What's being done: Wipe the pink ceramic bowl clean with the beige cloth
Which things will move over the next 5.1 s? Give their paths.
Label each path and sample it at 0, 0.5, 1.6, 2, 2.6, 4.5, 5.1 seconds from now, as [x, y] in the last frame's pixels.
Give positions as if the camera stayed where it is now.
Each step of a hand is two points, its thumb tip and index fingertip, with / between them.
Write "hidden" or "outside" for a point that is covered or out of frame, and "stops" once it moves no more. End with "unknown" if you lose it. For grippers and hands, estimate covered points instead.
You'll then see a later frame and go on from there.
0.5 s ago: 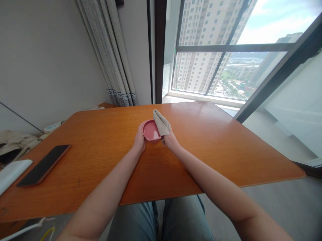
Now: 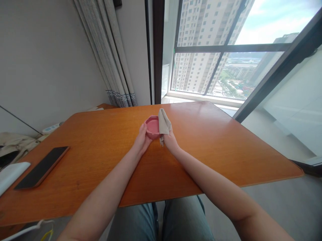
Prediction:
pink ceramic bowl: [153, 127] [153, 128] [155, 132] [159, 132] [155, 131] [166, 128] [192, 120]
beige cloth: [164, 123] [167, 130] [167, 128] [169, 126] [167, 127] [158, 142] [156, 139]
left hand: [148, 124]/[149, 119] [144, 124]/[149, 122] [148, 130]/[152, 128] [153, 129]/[151, 128] [152, 129]/[153, 126] [157, 131]/[159, 129] [163, 152]/[163, 143]
right hand: [163, 125]/[162, 120] [165, 123]/[160, 124] [166, 124]/[164, 123] [167, 124]/[167, 122] [164, 123]/[162, 121] [172, 121]/[170, 118] [200, 118]/[201, 116]

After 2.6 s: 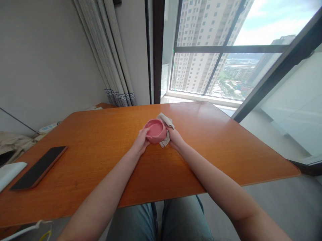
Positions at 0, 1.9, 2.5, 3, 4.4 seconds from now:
pink ceramic bowl: [155, 131] [166, 127] [192, 120] stops
beige cloth: [167, 127] [157, 142] [156, 138] [156, 138] [151, 132]
left hand: [151, 128]/[152, 125] [157, 131]/[158, 128] [162, 152]/[163, 143] [162, 149]/[163, 145] [145, 131]/[139, 124]
right hand: [164, 122]/[162, 121] [172, 121]/[169, 118] [199, 118]/[200, 116] [200, 119]/[197, 117] [159, 137]/[157, 129]

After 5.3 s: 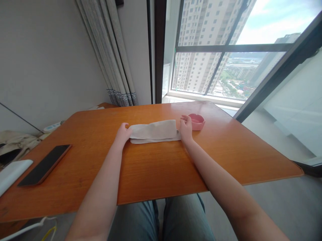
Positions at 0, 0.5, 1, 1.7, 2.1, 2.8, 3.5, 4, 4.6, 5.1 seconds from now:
beige cloth: [154, 131] [153, 132] [152, 133] [151, 134] [152, 132] [152, 132] [150, 132] [151, 134] [149, 136] [148, 135]
left hand: [132, 130]/[130, 126] [135, 131]/[135, 125] [132, 128]/[133, 125] [134, 130]/[135, 126] [131, 133]/[132, 129] [131, 137]/[133, 133] [134, 135]/[129, 128] [139, 130]/[137, 125] [135, 131]/[130, 129] [130, 133]/[129, 131]
right hand: [182, 121]/[182, 116] [172, 127]/[174, 121] [169, 128]/[170, 124] [169, 133]/[167, 128] [174, 126]/[171, 123] [175, 129]/[170, 127] [160, 135]/[159, 129] [159, 135]/[162, 132] [162, 133]/[167, 127] [162, 133]/[165, 127]

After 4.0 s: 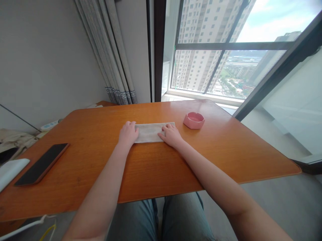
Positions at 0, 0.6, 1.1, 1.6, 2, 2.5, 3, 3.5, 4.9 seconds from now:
beige cloth: [150, 133] [149, 134] [148, 133] [155, 132] [153, 132] [152, 134] [191, 144] [214, 143] [215, 142]
left hand: [139, 128]/[136, 123] [135, 130]/[129, 127] [129, 131]/[128, 130] [151, 128]/[151, 125] [161, 137]/[163, 135] [149, 126]/[149, 129] [147, 126]/[149, 130] [151, 129]/[152, 133] [155, 135]/[155, 137]
right hand: [159, 133]/[162, 131] [161, 132]/[167, 125] [162, 132]/[165, 125] [156, 138]/[160, 128] [162, 138]/[163, 129] [156, 134]/[156, 124] [178, 146]/[185, 146] [195, 134]/[194, 128] [192, 124]/[192, 123]

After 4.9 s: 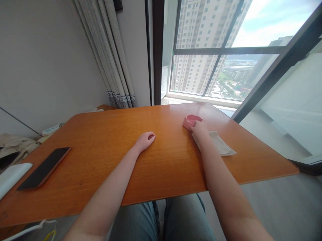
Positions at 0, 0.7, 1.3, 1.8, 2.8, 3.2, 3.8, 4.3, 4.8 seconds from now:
pink ceramic bowl: [192, 123] [152, 124] [98, 130] stops
beige cloth: [215, 143] [215, 143] [215, 143] [215, 143] [127, 148] [89, 158] stops
left hand: [155, 138]/[155, 139] [154, 136]/[153, 134] [108, 137]/[103, 131] [108, 137]/[103, 131] [134, 152]/[129, 155] [99, 157]/[93, 153] [148, 140]/[150, 138] [157, 136]/[159, 131] [157, 136]/[159, 130]
right hand: [191, 126]/[191, 125] [157, 135]/[154, 129] [162, 130]/[159, 122] [172, 127]/[170, 124] [163, 133]/[161, 128] [154, 140]/[155, 134] [155, 140]/[155, 134] [158, 137]/[155, 133] [158, 137]/[155, 133]

